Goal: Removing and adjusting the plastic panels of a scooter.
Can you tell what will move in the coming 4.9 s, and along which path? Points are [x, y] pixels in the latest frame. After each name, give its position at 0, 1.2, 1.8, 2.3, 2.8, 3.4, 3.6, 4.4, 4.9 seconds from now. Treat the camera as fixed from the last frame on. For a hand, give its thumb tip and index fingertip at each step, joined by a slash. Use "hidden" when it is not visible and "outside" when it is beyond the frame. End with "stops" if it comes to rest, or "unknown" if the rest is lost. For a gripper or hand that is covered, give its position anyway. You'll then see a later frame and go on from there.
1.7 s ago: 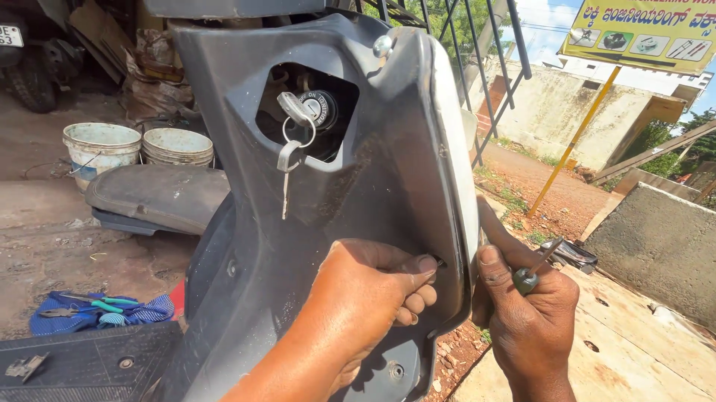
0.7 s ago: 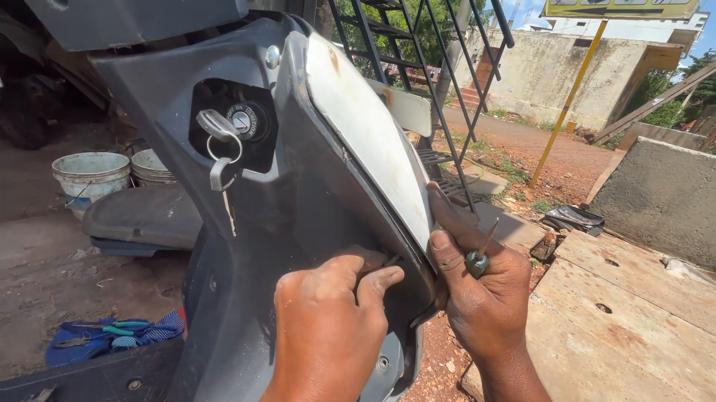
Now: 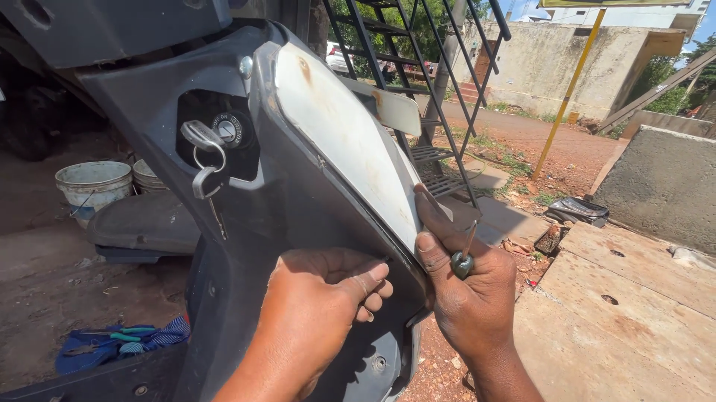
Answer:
green-handled screwdriver: [463, 261] [450, 284] [448, 285] [449, 284] [444, 284] stops
white scooter front panel: [349, 140] [348, 152] [340, 149] [348, 153] [341, 151] [339, 152] [336, 150] [336, 149] [333, 143]
left hand: [386, 263]/[389, 279] [382, 283]/[383, 280] [394, 278]/[395, 290] [385, 266]/[390, 291] [387, 288]/[383, 278] [406, 289]/[393, 295] [401, 279]/[392, 296] [385, 285]/[380, 280] [385, 264]/[387, 287]
right hand: [424, 236]/[424, 209] [397, 287]/[426, 210] [411, 286]/[430, 212] [409, 283]/[428, 219] [414, 286]/[427, 215] stops

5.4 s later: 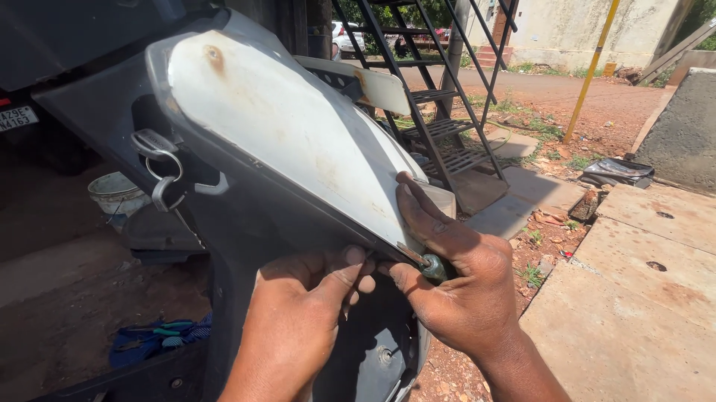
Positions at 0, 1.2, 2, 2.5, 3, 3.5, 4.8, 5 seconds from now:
green-handled screwdriver: [430, 266] [427, 258] [424, 258] [424, 255] [462, 264] [463, 271] [424, 293] [436, 278]
white scooter front panel: [300, 132] [304, 134] [300, 133] [299, 130] [334, 142] [314, 137] [320, 148] [320, 148]
left hand: [364, 270]/[354, 285] [373, 264]/[367, 266] [363, 263]/[354, 253] [370, 250]/[373, 262] [373, 251]/[353, 252] [385, 270]/[307, 242] [356, 337]/[335, 290] [357, 327]/[334, 279]
right hand: [401, 273]/[404, 190] [399, 266]/[400, 185] [394, 265]/[399, 186] [394, 264]/[397, 187] [402, 274]/[422, 196] [430, 268]/[437, 216] [439, 316]/[438, 280] [459, 297]/[442, 273]

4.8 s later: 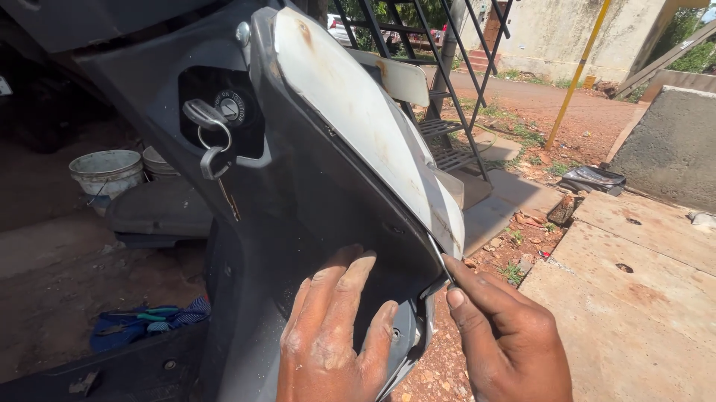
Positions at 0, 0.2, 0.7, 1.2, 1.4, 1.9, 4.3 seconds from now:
green-handled screwdriver: [447, 274] [457, 261] [461, 239] [463, 235] [470, 237] [477, 236] outside
left hand: [385, 311]/[366, 265] [387, 301]/[367, 254] [380, 230]/[397, 197] [386, 220]/[405, 207] [401, 218]/[414, 216] [398, 245]/[416, 232] outside
right hand: [463, 295]/[461, 262] [481, 279]/[462, 257] [482, 243]/[453, 235] [488, 240]/[487, 252] [495, 244]/[494, 255] [506, 242]/[489, 250] outside

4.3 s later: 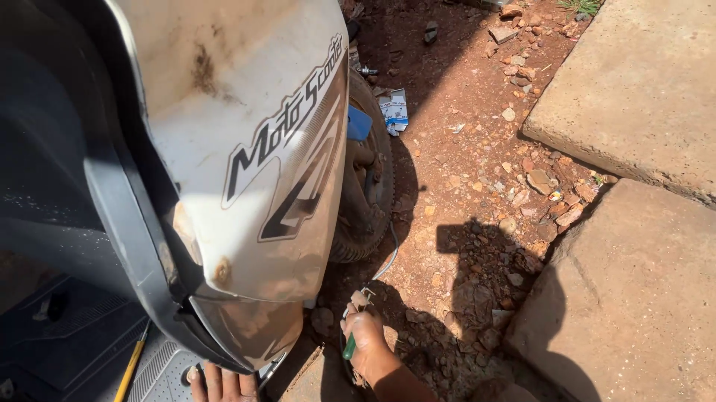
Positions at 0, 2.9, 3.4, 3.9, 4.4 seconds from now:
white scooter front panel: [246, 123] outside outside outside outside

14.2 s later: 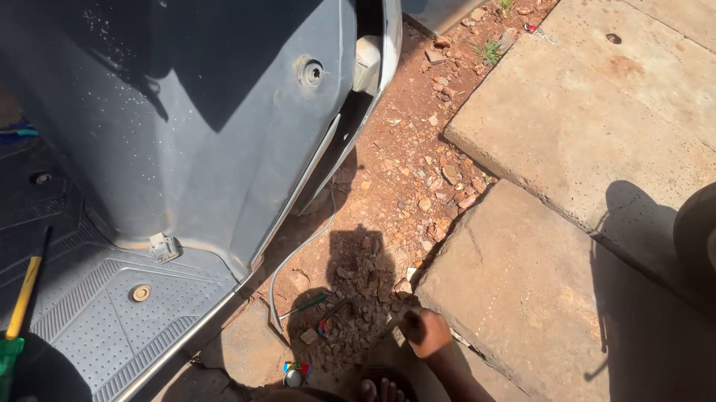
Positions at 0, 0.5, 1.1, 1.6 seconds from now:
green-handled screwdriver: [312, 300] [357, 263] [450, 185] outside

